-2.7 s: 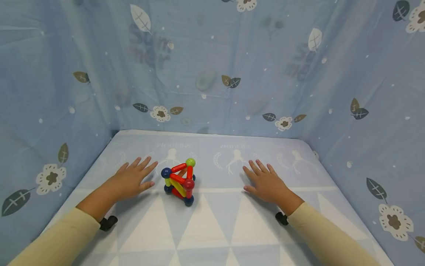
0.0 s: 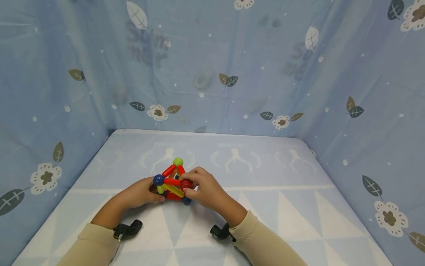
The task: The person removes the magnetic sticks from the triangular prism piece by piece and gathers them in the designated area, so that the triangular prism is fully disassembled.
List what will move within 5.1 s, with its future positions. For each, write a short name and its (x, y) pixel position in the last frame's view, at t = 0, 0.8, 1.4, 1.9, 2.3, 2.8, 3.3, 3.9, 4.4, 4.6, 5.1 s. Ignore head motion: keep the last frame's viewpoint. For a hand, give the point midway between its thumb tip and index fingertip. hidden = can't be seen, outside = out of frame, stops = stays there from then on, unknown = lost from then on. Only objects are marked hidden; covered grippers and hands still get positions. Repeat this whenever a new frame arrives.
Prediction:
red magnetic ball: (187, 185) (191, 180) (197, 174) (210, 167) (215, 165) stops
right hand: (179, 187) (184, 183) (192, 176) (204, 168) (209, 165) (211, 167) (211, 168) (211, 165) (196, 168) (187, 178) (182, 193)

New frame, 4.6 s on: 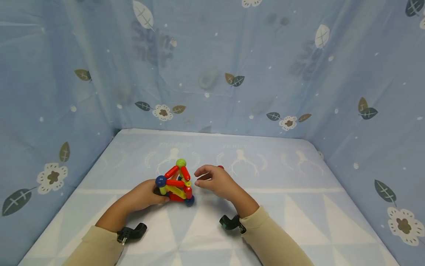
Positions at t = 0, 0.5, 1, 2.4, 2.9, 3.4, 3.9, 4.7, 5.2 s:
short red magnetic stick: (189, 193) (188, 192) (189, 192) (233, 164) (244, 167) (244, 169) stops
right hand: (192, 180) (187, 195) (185, 198) (232, 168) (244, 167) (244, 169) (245, 169) (238, 163) (212, 171)

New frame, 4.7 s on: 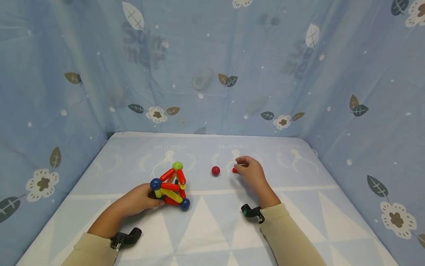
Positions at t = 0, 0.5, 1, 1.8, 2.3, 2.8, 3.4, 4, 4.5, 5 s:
long yellow magnetic stick: (183, 187) (182, 186) (182, 187) (182, 188) (191, 181) (194, 183) (195, 185) (204, 180) (224, 168) (246, 163)
right hand: (233, 163) (207, 172) (181, 185) (178, 190) (188, 183) (197, 185) (198, 186) (207, 178) (228, 167) (249, 162)

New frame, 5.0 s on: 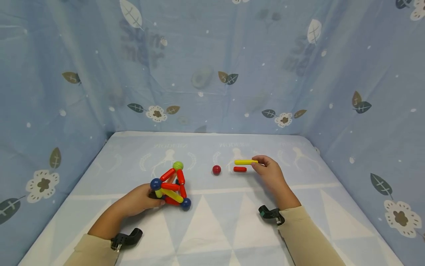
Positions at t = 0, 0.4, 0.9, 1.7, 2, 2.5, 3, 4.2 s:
long yellow magnetic stick: (246, 162) (262, 163) (273, 168) (274, 169) stops
right hand: (250, 161) (267, 162) (278, 166) (279, 166) (279, 167) (273, 162) (220, 183) (179, 186)

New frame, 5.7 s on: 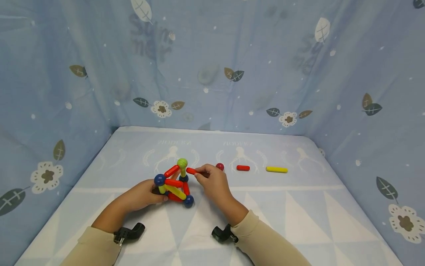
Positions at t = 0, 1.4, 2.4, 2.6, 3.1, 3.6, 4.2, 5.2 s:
short red magnetic stick: (192, 171) (241, 169) stops
right hand: (192, 173) (243, 168) (245, 169) (246, 169) (248, 166) (229, 165) (192, 175) (173, 184)

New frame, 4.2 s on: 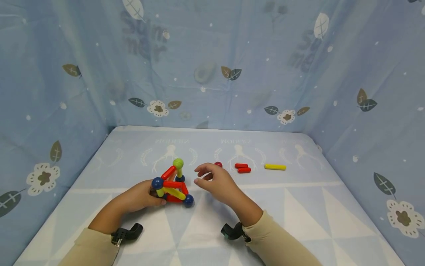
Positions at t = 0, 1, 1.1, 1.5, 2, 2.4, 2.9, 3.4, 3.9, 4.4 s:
short red magnetic stick: (173, 185) (174, 185) (174, 185) (178, 185) (189, 179) (208, 169) (234, 159) (245, 157) (243, 162) (243, 162)
right hand: (192, 177) (173, 186) (173, 186) (177, 187) (189, 180) (207, 169) (235, 159) (246, 157) (246, 161) (247, 162)

